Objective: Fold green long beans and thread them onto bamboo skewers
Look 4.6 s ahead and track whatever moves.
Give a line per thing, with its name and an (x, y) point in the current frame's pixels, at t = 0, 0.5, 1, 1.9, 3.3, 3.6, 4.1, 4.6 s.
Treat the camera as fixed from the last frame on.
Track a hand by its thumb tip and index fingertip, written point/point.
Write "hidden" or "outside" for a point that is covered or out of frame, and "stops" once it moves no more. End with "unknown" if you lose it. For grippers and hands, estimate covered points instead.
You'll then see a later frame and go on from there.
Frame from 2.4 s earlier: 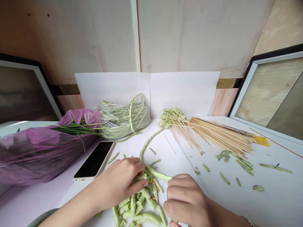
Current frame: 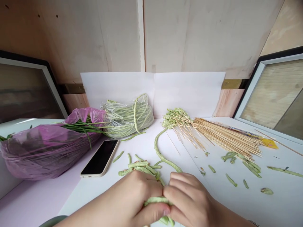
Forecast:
long green bean: (172, 165) (169, 182) (172, 170) (168, 159) (179, 172) (175, 163) (172, 157) (181, 161)
right hand: (165, 196)/(171, 211) outside (161, 215)/outside (169, 181)/(156, 165) (177, 216)/outside (175, 189)/(176, 201) (170, 190)/(155, 164) (164, 182)/(161, 183)

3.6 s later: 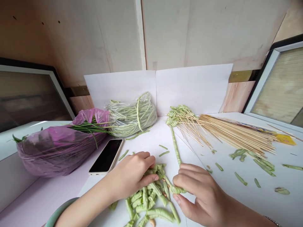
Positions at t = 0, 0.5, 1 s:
long green bean: (179, 161) (175, 155) (185, 159)
left hand: (159, 175)/(151, 173) outside/(163, 189) (165, 183)/(159, 188)
right hand: (180, 187)/(181, 198) (174, 187)/(158, 162) (168, 179)/(165, 180)

